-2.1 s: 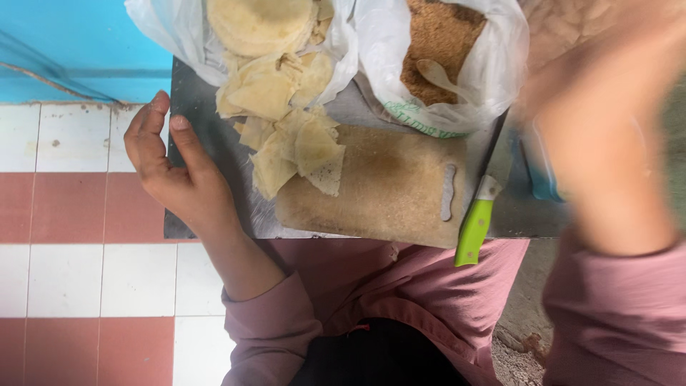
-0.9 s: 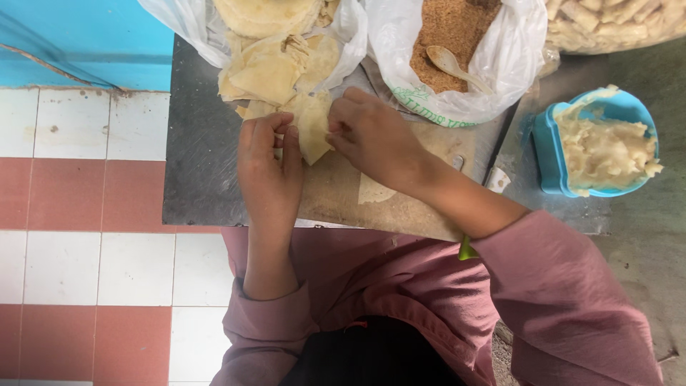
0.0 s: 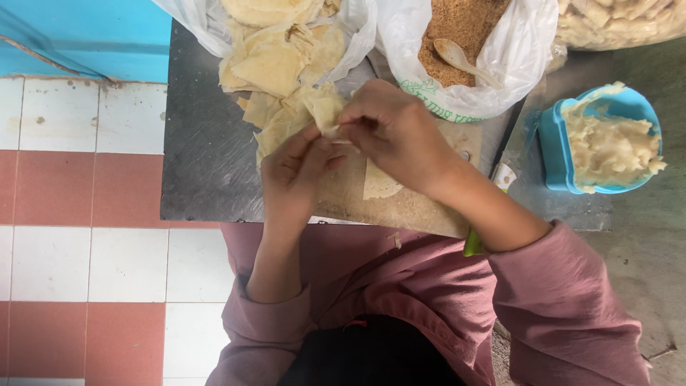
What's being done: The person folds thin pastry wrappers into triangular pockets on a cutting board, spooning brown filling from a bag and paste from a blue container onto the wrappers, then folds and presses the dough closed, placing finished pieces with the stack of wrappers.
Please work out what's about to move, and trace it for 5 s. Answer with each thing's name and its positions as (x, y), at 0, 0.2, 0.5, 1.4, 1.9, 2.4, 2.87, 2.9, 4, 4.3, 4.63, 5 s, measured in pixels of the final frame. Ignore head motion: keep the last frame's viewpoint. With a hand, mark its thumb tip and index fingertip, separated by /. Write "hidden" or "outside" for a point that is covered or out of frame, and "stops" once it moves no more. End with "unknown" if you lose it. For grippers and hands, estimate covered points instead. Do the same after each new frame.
thin pale pastry wrapper: (325, 110) (334, 118) (397, 93) (391, 168) (388, 206) hidden hidden hidden hidden hidden hidden hidden
yellowish pastry wrapper piece: hidden hidden (304, 134) (328, 115) hidden hidden hidden hidden hidden hidden hidden hidden
small pastry wrapper scrap: hidden hidden hidden hidden hidden (277, 139) (367, 136) (373, 151) hidden hidden hidden hidden
left hand: (324, 139)/(332, 121) (326, 137)/(327, 125) (283, 141)/(297, 122) (333, 143)/(334, 126) (371, 206)/(369, 174) (249, 148)/(243, 129) (357, 160)/(357, 137) (359, 167)/(358, 148) (357, 175)/(340, 158) (358, 163)/(352, 161) (354, 171)/(340, 169) (359, 172)/(349, 172)
right hand: (346, 132)/(343, 122) (363, 122)/(361, 120) (407, 67)/(408, 64) (394, 165)/(398, 156) (406, 196)/(406, 186) (303, 131)/(304, 124) (383, 136)/(381, 128) (387, 146)/(388, 137) (591, 193)/(580, 175) (607, 189)/(588, 170) (619, 193)/(593, 182) (593, 196)/(571, 179)

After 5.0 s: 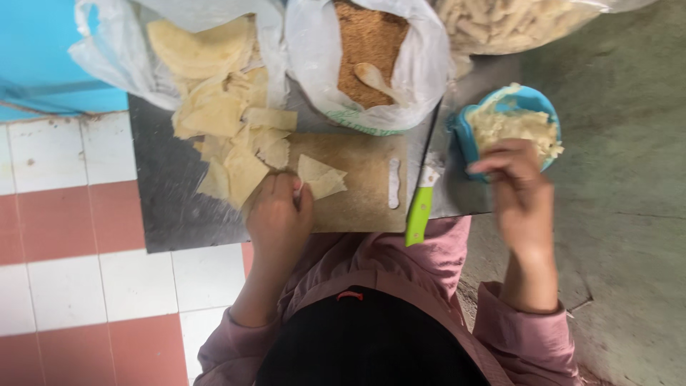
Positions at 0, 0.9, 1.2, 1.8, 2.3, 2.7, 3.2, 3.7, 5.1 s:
small plastic spoon: (376, 80) (376, 80) (380, 75) (375, 69) (385, 44) (373, 75) (368, 149) (345, 175) (378, 69)
lacy triangular pastry wrapper: (320, 177) (320, 177) (320, 177) (342, 172) (335, 171) (335, 171) (335, 171) (331, 171) (330, 168)
left hand: (306, 187)/(297, 188) (301, 183)/(288, 184) (306, 181)/(300, 184) (328, 171)/(321, 156) (321, 171)/(309, 158) (316, 175)/(308, 159) (314, 178)/(305, 164) (307, 177)/(303, 169) (320, 179)/(317, 175)
right hand: (495, 182)/(472, 172) (351, 162)/(319, 136) (398, 99)/(408, 92) (388, 72)/(388, 66) (405, 85)/(396, 72) (402, 83)/(396, 77) (402, 154)/(394, 149) (384, 216)/(368, 194) (344, 173)/(350, 153)

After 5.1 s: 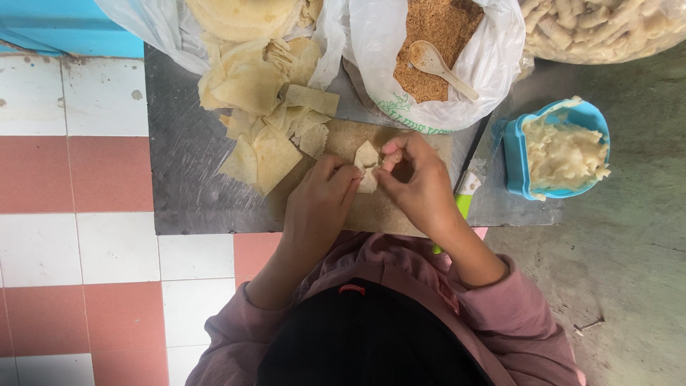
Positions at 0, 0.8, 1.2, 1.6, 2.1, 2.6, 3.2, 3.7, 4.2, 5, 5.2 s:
lacy triangular pastry wrapper: (367, 167) (369, 163) (368, 161) (365, 163) (365, 162) (364, 159) (361, 161) (361, 162) (360, 158) (353, 147) (353, 147)
left hand: (359, 180)/(355, 175) (356, 182)/(357, 173) (355, 178)/(355, 169) (358, 169)/(347, 164) (347, 188)/(357, 168) (349, 185)/(351, 154) (351, 176)/(356, 162) (344, 183)/(348, 159) (346, 177)/(345, 142) (297, 170)/(299, 122) (281, 171)/(283, 121)
right hand: (380, 174)/(390, 154) (379, 178)/(384, 173) (373, 185)/(376, 172) (380, 173)/(386, 169) (371, 183)/(377, 170) (379, 182)/(369, 157) (373, 177)/(370, 159) (379, 178)/(373, 161) (384, 175)/(370, 140) (364, 161)/(361, 125) (361, 160)/(358, 129)

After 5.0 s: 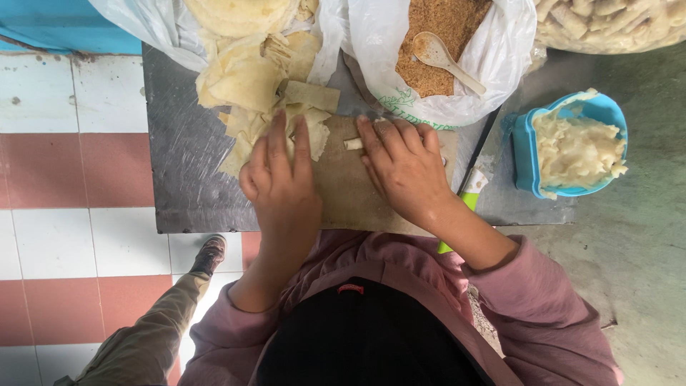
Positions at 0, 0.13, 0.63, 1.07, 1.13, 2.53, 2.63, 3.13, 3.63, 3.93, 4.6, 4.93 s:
squarish pastry wrapper: hidden hidden (278, 149) (277, 149) (277, 149) (385, 162) (408, 144) (395, 137) (382, 130) (389, 158) stops
fan-shaped pastry wrapper: hidden hidden hidden hidden hidden (345, 168) (335, 168) (338, 180) (324, 174) (345, 167) (340, 168) (340, 168)
left hand: (298, 168)/(299, 118) (281, 169)/(281, 118) (261, 159)/(241, 116) (248, 143)/(235, 114) (242, 138)/(236, 115) (328, 177)/(320, 146) (322, 177)/(315, 147) (318, 177)/(312, 157) (302, 175)/(303, 152) (331, 172)/(325, 144) (338, 197)/(338, 206) (351, 199)/(353, 209)
right hand: (367, 159)/(363, 121) (364, 157)/(360, 125) (431, 136)/(432, 122) unknown

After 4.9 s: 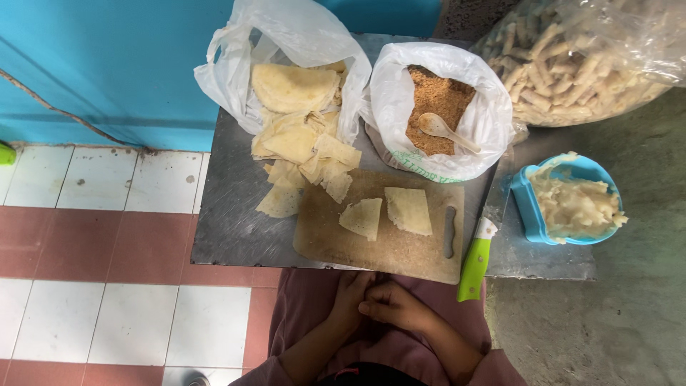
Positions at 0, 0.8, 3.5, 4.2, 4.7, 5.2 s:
squarish pastry wrapper: (408, 210) (408, 210) (408, 210) (408, 210) (400, 198) (413, 203)
fan-shaped pastry wrapper: (362, 218) (362, 218) (362, 218) (362, 218) (371, 198) (339, 158)
left hand: (370, 264)/(372, 276) (345, 301)/(341, 310) (392, 291)/(379, 301) (380, 222)/(375, 219) (358, 204)/(357, 195) (380, 197)/(387, 171)
right hand: (357, 307)/(372, 319) (387, 378)/(393, 368) unknown

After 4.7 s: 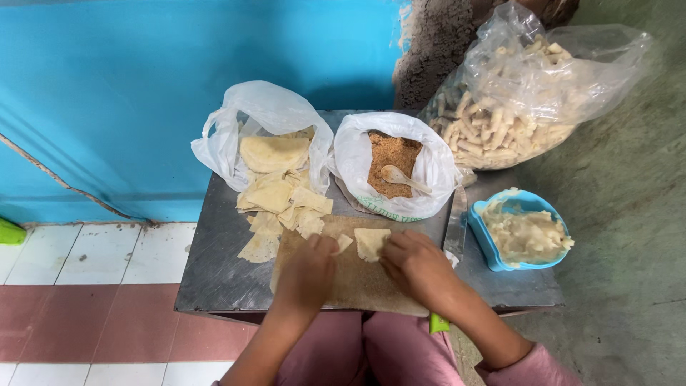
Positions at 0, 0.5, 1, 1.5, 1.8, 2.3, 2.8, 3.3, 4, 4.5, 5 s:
squarish pastry wrapper: (371, 243) (382, 246) (365, 272) (368, 273) (357, 288) (359, 295) (369, 282) (368, 283) (360, 267) stops
fan-shaped pastry wrapper: (342, 243) (304, 207) stops
left hand: (332, 252)/(332, 244) (349, 242)/(355, 218) (352, 271)/(343, 231) (325, 253)/(319, 230) (305, 228)/(300, 205) (342, 289)/(332, 271) (353, 277)/(352, 258) (350, 277)/(345, 245) (335, 277)/(325, 271) (379, 264)/(373, 258) (345, 260)/(339, 247)
right hand: (384, 263)/(384, 255) (395, 252)/(387, 245) (392, 277)/(380, 254) (382, 278)/(381, 266) (366, 275)/(360, 266) (545, 262)/(535, 249) (532, 258)/(518, 250) (469, 268)/(449, 260) (385, 278)/(353, 246) (429, 203)/(431, 189) (413, 180)/(412, 170)

